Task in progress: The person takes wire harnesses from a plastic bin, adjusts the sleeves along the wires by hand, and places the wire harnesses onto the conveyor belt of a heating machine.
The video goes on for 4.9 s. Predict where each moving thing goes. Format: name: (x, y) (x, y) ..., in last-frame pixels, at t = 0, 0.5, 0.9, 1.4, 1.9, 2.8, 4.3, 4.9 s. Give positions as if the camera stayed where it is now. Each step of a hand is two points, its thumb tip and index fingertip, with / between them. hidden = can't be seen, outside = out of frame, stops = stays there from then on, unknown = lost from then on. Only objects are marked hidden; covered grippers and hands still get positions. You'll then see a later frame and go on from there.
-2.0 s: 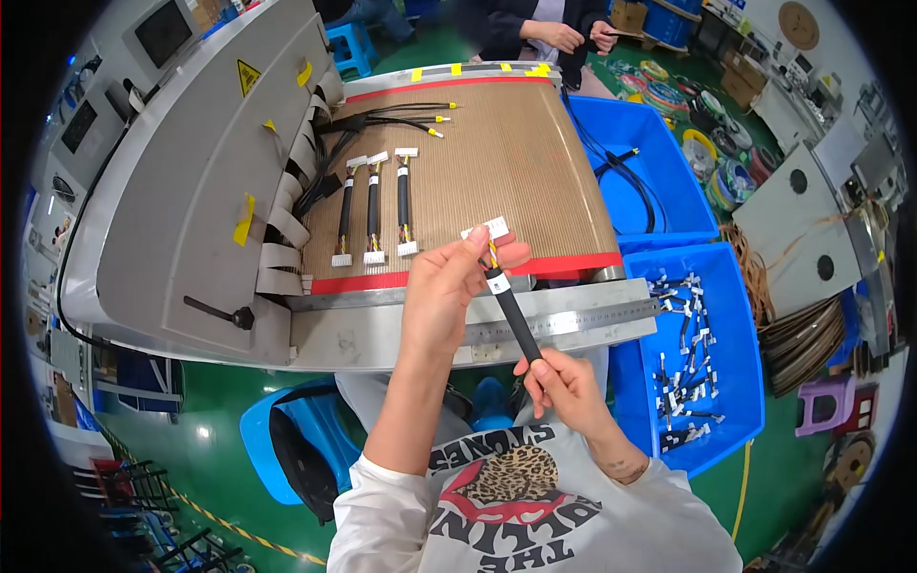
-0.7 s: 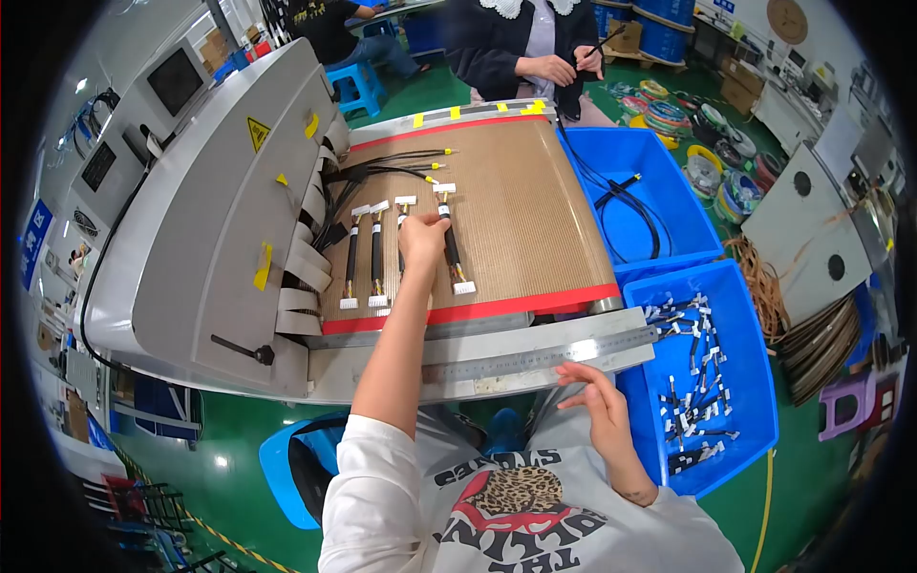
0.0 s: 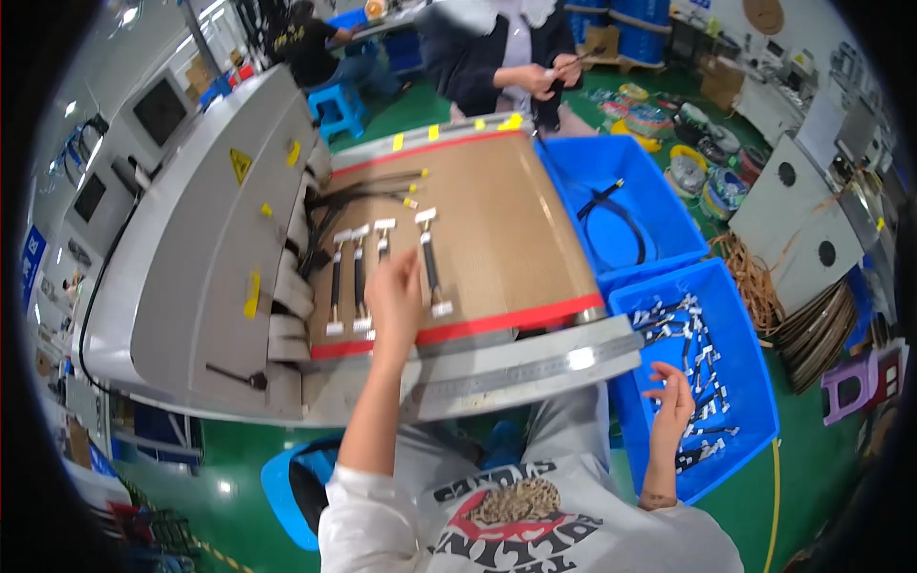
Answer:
black-sleeved wire harness with white connectors: hidden hidden (694, 412) (567, 424) (492, 400) (505, 390) (496, 414) (492, 394)
left hand: (413, 265)/(411, 256) (548, 475)/(553, 465) (549, 469)/(553, 459) (475, 435)/(480, 397) (432, 410)/(444, 402) (435, 388)/(446, 384) (465, 374)/(474, 366) (449, 347)/(463, 350)
right hand: (674, 375)/(658, 367) (658, 443)/(677, 431) (690, 415)/(683, 412) (586, 438)/(576, 426) (569, 390)/(564, 374) (569, 394)/(563, 374) (526, 445)/(519, 441) (537, 416)/(522, 401)

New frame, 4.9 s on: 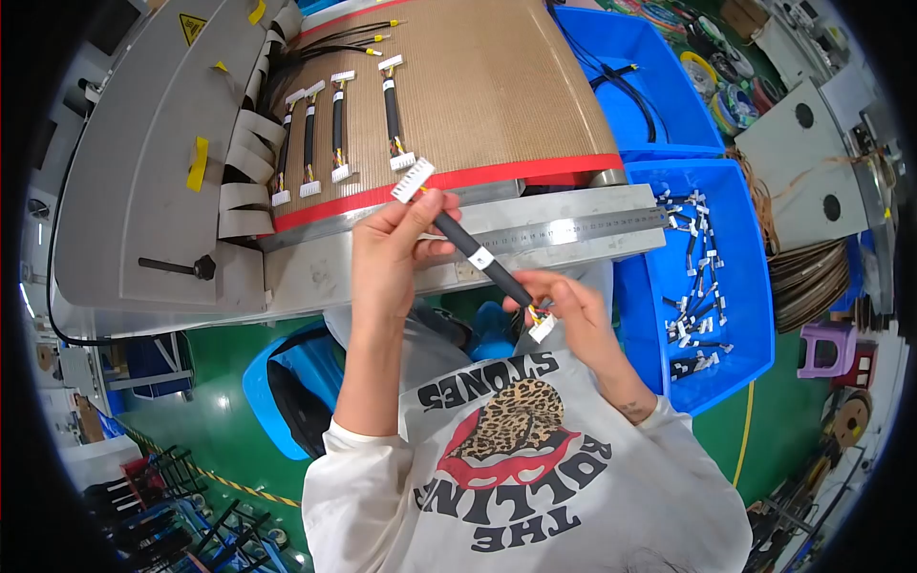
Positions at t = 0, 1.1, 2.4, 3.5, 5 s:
black-sleeved wire harness with white connectors: (481, 259) (478, 257) (504, 255) (493, 266) (506, 270)
left hand: (427, 193)/(445, 199) (495, 259)/(496, 252) (433, 223)/(446, 220) (436, 206)/(449, 199) (505, 241)/(509, 238)
right hand: (539, 293)/(519, 272) (575, 291)/(574, 284) (577, 289)/(575, 277) (524, 308)/(521, 286) (517, 315)/(508, 305)

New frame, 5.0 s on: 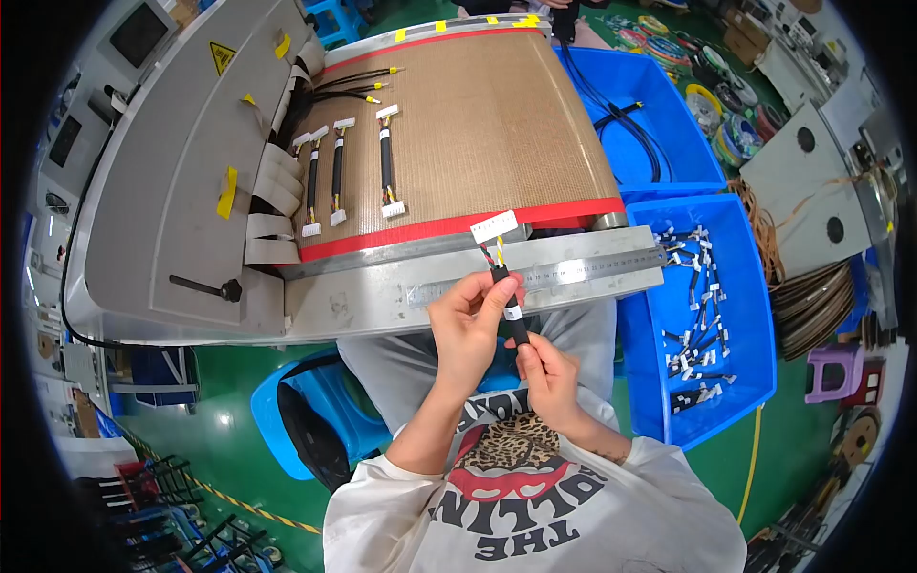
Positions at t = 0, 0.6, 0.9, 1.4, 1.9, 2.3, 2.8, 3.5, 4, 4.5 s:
black-sleeved wire harness with white connectors: (512, 308) (539, 338) (544, 340) (539, 337) (539, 320) (553, 304) (564, 297) (568, 283) (569, 293) (541, 322)
left hand: (511, 283)/(515, 280) (548, 352)/(559, 341) (544, 358)/(563, 355) (538, 350)/(548, 357) (525, 352)/(545, 350) (502, 335)/(547, 334) (524, 366)/(521, 355) (530, 355)/(515, 347) (546, 374)/(530, 345) (496, 258)/(496, 244)
right hand: (521, 349)/(513, 340) (564, 320)/(561, 315) (569, 306)/(564, 303) (565, 294)/(559, 301) (571, 269)/(559, 253) (565, 281)/(545, 280) (574, 273)/(561, 272) (559, 299)/(557, 276) (567, 312)/(551, 296) (545, 329)/(545, 312)

